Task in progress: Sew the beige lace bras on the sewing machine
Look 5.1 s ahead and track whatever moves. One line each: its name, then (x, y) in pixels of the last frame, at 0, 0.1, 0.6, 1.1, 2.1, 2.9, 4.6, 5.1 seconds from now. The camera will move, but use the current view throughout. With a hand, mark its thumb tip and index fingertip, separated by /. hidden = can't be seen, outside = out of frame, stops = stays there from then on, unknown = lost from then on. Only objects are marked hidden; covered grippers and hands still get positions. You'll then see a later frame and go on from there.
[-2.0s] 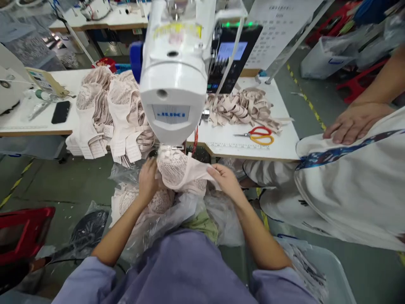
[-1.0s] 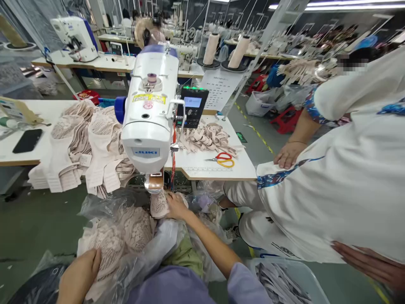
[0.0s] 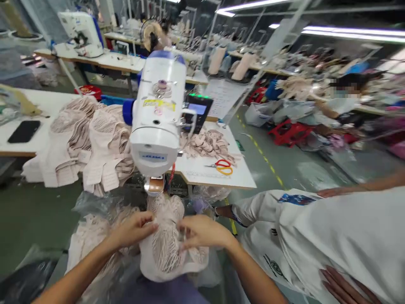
beige lace bra: (168, 248) (162, 239) (155, 205) (157, 197) (165, 202) (172, 229) (156, 193) (158, 193)
left hand: (161, 226)/(154, 232) (165, 228)/(156, 235) (154, 190)/(143, 198) (147, 179)/(145, 184) (144, 182)/(142, 183) (166, 227)/(157, 236) unknown
right hand: (177, 251)/(178, 230) (170, 240)/(169, 207) (163, 195)/(162, 191) (163, 182)/(163, 178) (182, 207)/(179, 214) (171, 229)/(166, 221) (161, 183)/(159, 182) (162, 182)/(160, 182)

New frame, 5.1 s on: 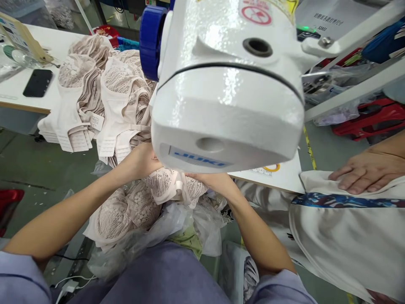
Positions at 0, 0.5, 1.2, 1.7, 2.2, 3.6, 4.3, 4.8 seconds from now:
beige lace bra: (177, 186) (178, 185) (180, 186) (188, 221) (173, 194) (177, 187) (173, 190) (182, 195)
beige lace bra: (123, 213) (123, 213) (123, 213) (123, 213) (123, 213) (123, 213) (117, 226) (110, 235)
right hand: (183, 171)/(181, 168) (184, 172)/(186, 169) (207, 179)/(199, 175) (195, 230)/(192, 228) (178, 175)/(192, 188) (194, 187)/(189, 191) (178, 201)/(182, 179) (143, 223)/(144, 193)

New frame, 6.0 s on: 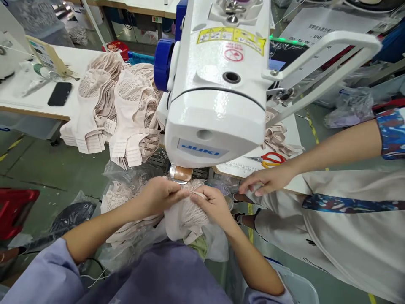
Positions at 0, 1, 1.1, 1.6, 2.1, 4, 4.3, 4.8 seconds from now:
beige lace bra: (187, 215) (182, 188) (178, 187) (189, 198) (181, 220) (184, 180) (182, 181) (199, 190)
left hand: (187, 192)/(167, 198) (172, 162)/(169, 166) (168, 162)/(166, 165) (166, 164)/(163, 167) (207, 277)/(222, 240) (168, 161)/(165, 159) (169, 161)/(168, 161) (168, 177)/(172, 169)
right hand: (189, 194)/(192, 202) (193, 174)/(186, 168) (192, 194)/(180, 180) (206, 203)/(200, 206) unknown

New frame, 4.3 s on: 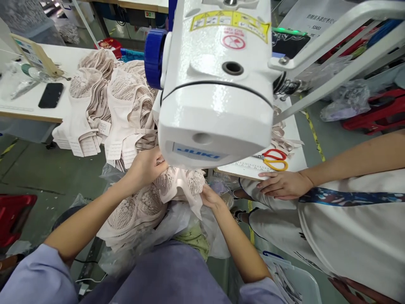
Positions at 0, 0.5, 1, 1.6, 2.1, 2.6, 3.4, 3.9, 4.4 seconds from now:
beige lace bra: (181, 184) (198, 192) (178, 200) (180, 187) (181, 186) (182, 188) (179, 189) (182, 195) (182, 195)
beige lace bra: (133, 213) (133, 213) (133, 213) (133, 213) (133, 213) (133, 213) (126, 222) (110, 238) (175, 280)
left hand: (167, 163)/(166, 162) (165, 180)/(169, 172) (174, 175)/(170, 180) (169, 162)/(172, 161) (166, 188)/(160, 167) unknown
right hand: (201, 187)/(187, 179) (230, 185)/(223, 181) (186, 181)/(199, 193) (185, 171)/(188, 178) (196, 178)/(204, 189) (199, 188)/(198, 194) (180, 198)/(185, 179) (140, 247)/(143, 223) (194, 275)/(208, 273)

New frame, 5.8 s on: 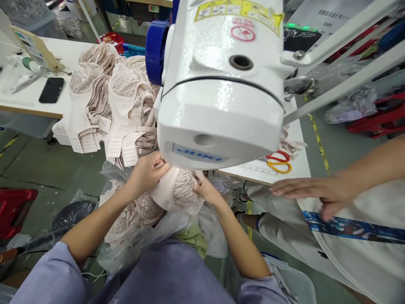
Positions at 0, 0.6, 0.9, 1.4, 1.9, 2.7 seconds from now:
beige lace bra: (178, 190) (190, 203) (196, 215) (214, 243) (200, 245) (190, 258)
left hand: (168, 165)/(164, 169) (162, 168)/(162, 167) (187, 220)/(195, 207) (185, 213)/(181, 217) (185, 205)/(179, 210) (179, 201)/(174, 207)
right hand: (190, 187)/(182, 173) (211, 205)/(206, 206) (212, 219)/(204, 221) (196, 237)/(193, 215) (176, 221)/(172, 225) (196, 235)/(186, 237)

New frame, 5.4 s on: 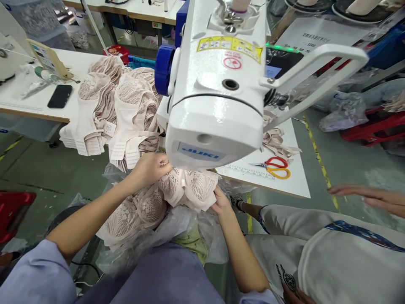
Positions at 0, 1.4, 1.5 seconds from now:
beige lace bra: (189, 187) (180, 188) (180, 188)
right hand: (208, 182)/(201, 178) (186, 173)/(185, 175) (186, 173)/(185, 175)

